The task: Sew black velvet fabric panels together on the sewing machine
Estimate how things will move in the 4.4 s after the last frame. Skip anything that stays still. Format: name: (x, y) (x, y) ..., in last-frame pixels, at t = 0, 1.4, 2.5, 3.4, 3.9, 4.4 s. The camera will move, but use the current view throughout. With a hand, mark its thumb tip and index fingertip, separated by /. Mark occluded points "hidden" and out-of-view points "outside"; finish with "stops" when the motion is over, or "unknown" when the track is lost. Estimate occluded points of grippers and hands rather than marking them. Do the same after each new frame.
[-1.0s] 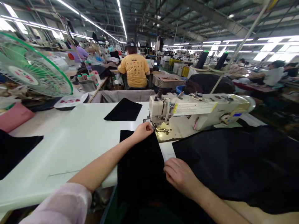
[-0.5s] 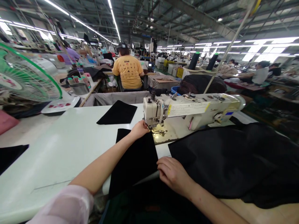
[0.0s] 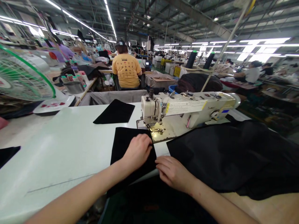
black velvet fabric panel: (128, 152) (125, 121) (120, 118) stops
black velvet fabric panel: (217, 156) (217, 156) (150, 153) (141, 173) (141, 153) (143, 156)
left hand: (149, 147)/(150, 145) (142, 132)/(143, 124) (137, 127)/(133, 126) unknown
right hand: (160, 170)/(154, 170) (179, 162)/(180, 161) (178, 136)/(173, 132) (173, 191)/(182, 205) (159, 142)/(161, 141) (163, 140)/(162, 134)

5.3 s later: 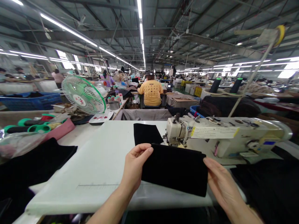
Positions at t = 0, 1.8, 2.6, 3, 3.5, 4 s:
black velvet fabric panel: (174, 170) (157, 174) (158, 178) (159, 174) (159, 163) (158, 143)
left hand: (153, 149)/(150, 148) (154, 133)/(149, 133) (168, 149)/(168, 147) (170, 146)/(170, 143) (174, 195)/(182, 191) (173, 163)/(175, 160)
right hand: (204, 159)/(202, 157) (196, 205)/(199, 202) (185, 197)/(182, 200) (186, 195)/(181, 197) (185, 192)/(178, 187) (179, 161)/(175, 159)

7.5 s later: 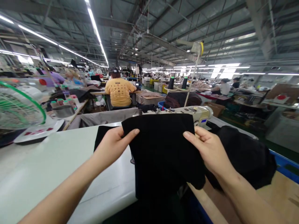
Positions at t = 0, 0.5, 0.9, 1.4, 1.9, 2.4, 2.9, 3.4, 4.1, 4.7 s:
black velvet fabric panel: (164, 152) (153, 152) (139, 194) (143, 171) (144, 173) (143, 174) (143, 174) (140, 175) (154, 171) (159, 165)
right hand: (183, 133)/(181, 134) (194, 149)/(192, 149) (169, 201)/(177, 213) (157, 156)/(158, 158) (157, 157)/(158, 158) (157, 157)/(159, 159) (157, 157)/(157, 157) (153, 156)/(156, 156) (161, 152)/(161, 155) (172, 142)/(173, 144)

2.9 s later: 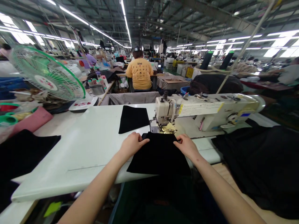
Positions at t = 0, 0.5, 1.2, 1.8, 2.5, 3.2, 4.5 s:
black velvet fabric panel: (159, 154) (157, 154) (173, 156) (179, 151) (163, 148) (166, 144) (146, 153)
left hand: (148, 139)/(141, 144) (148, 137)/(146, 138) (155, 143)/(162, 133) (153, 140)/(150, 143) (138, 129)/(138, 130) (141, 127)/(136, 129) (152, 126)/(152, 126)
right hand: (175, 142)/(176, 142) (172, 141)/(175, 141) (187, 140)/(186, 143) (202, 132)/(200, 134) (194, 136)/(195, 135) (195, 133)/(194, 132) (168, 163)/(170, 163)

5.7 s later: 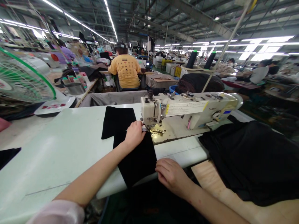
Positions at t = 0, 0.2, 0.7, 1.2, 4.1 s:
black velvet fabric panel: (137, 157) (134, 150) (133, 135) (129, 121) hidden
left hand: (145, 132)/(145, 129) (152, 172)/(154, 171) (148, 155)/(153, 155) (144, 135)/(148, 136) (134, 134)/(139, 131)
right hand: (160, 171)/(154, 174) (159, 171)/(156, 174) (156, 154)/(150, 153) (152, 138)/(148, 137) outside

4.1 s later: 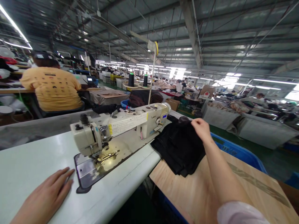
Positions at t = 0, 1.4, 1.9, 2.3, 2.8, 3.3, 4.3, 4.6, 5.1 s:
black velvet fabric panel: (183, 140) (108, 202) outside outside (101, 190) outside (114, 204) (110, 208) (108, 194)
left hand: (70, 180)/(80, 172) (46, 182)/(29, 190) unknown
right hand: (194, 119)/(193, 122) (130, 140)/(132, 140) (156, 181)/(145, 184) (130, 216)/outside (130, 162)/(132, 168) outside (150, 162)/(151, 164) (141, 167)/(143, 172) (129, 160)/(134, 164)

